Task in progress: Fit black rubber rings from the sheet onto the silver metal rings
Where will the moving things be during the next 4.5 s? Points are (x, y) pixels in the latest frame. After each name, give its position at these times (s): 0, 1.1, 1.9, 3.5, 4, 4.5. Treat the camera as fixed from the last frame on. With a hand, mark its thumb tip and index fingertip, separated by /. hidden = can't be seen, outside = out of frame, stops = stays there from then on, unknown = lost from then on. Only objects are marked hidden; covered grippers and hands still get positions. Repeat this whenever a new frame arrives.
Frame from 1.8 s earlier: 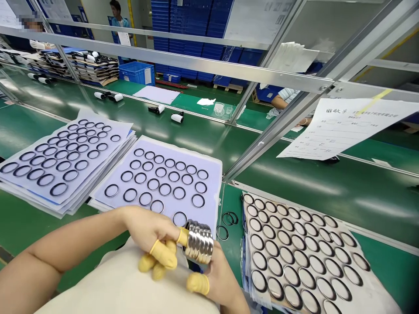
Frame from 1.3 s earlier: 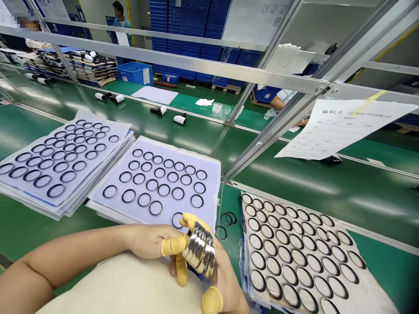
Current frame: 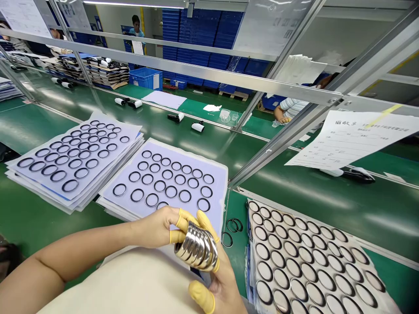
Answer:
stack of silver and black rings: (198, 248) (181, 202) (217, 169) (175, 153) hidden hidden
left hand: (197, 241)/(199, 250) (177, 204)/(180, 205) (145, 201)/(154, 193) unknown
right hand: (192, 289)/(185, 239) (175, 211)/(173, 208) (213, 171)/(215, 169) (170, 156)/(172, 153) (181, 156)/(183, 153) (183, 162)/(185, 158)

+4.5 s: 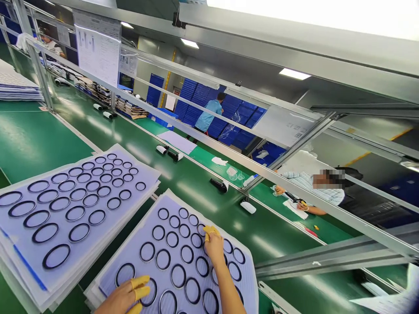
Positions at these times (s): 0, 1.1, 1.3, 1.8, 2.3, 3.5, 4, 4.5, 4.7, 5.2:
stack of silver and black rings: hidden (223, 258) (219, 252) (209, 246) (197, 238) outside outside outside outside outside
left hand: (138, 299)/(151, 288) (170, 224)/(173, 219) (174, 229)/(177, 223) (181, 236)/(184, 230) (185, 238)/(187, 232) outside outside outside outside outside
right hand: (203, 233)/(205, 228) (227, 266)/(223, 266) (221, 261)/(219, 260) (209, 254)/(210, 251) (193, 247)/(194, 241) outside unknown

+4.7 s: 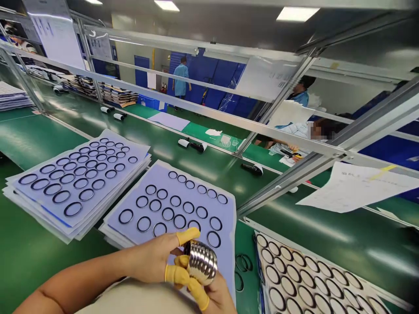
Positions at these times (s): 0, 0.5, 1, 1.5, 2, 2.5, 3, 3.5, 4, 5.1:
stack of silver and black rings: (202, 262) (206, 284) (209, 291) (207, 293) (205, 290) (210, 284) (213, 296) (217, 307) outside (218, 286)
left hand: (192, 279)/(202, 234) (185, 313)/(209, 246) outside/(213, 252) (181, 270)/(196, 240) (180, 286)/outside (174, 257)/(202, 300) (180, 271)/outside (183, 281)/outside outside (200, 275)/outside
right hand: (186, 277)/(181, 260) (192, 297)/(180, 274) (199, 302)/(189, 269) (199, 292)/(187, 294) (199, 290)/(187, 304) (204, 310)/outside outside outside outside outside/(222, 299)

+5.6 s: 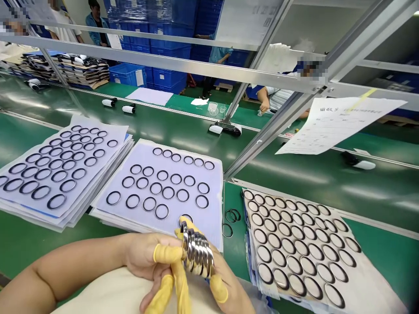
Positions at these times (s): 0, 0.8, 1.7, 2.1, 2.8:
stack of silver and black rings: (197, 253) (214, 271) (207, 270) (203, 254) (205, 251)
left hand: (176, 247)/(194, 285) (203, 281)/outside (213, 265)/(202, 283) (201, 249)/(208, 264) (199, 242)/(204, 247)
right hand: (215, 287)/(175, 256) outside/(194, 231) outside/(203, 243) (206, 292)/(189, 264) (210, 303)/(180, 285)

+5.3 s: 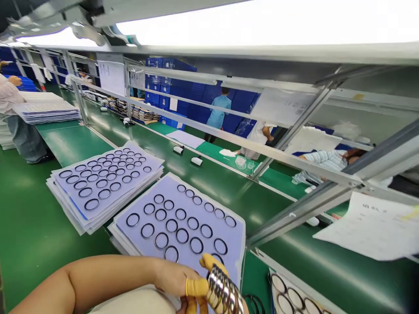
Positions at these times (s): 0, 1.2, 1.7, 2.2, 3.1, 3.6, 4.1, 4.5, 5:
stack of silver and black rings: (224, 292) (211, 286) (206, 282) (186, 259) (175, 183) (172, 186) (172, 182) (172, 188) (186, 191)
left hand: (203, 287)/outside (207, 276)/(214, 296) (199, 273)/(195, 288) (178, 257)/(183, 263) unknown
right hand: (217, 295)/(198, 260) outside/(202, 278) (218, 313)/(207, 299) (175, 273)/(173, 268) (170, 184)/(172, 182) (167, 189)/(169, 188) (167, 187)/(169, 185) (168, 192)/(170, 189) (179, 195)/(181, 191)

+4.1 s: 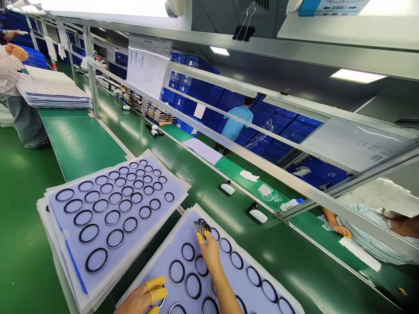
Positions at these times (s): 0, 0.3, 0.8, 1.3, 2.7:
stack of silver and black rings: (202, 228) (202, 237) (222, 247) (234, 275) hidden
left hand: (155, 306)/(166, 294) (153, 310)/(165, 296) outside/(173, 305) outside (173, 312)/(186, 305)
right hand: (196, 234)/(197, 230) (197, 243)/(198, 237) (212, 251)/(214, 245) (229, 277)/(231, 270) outside

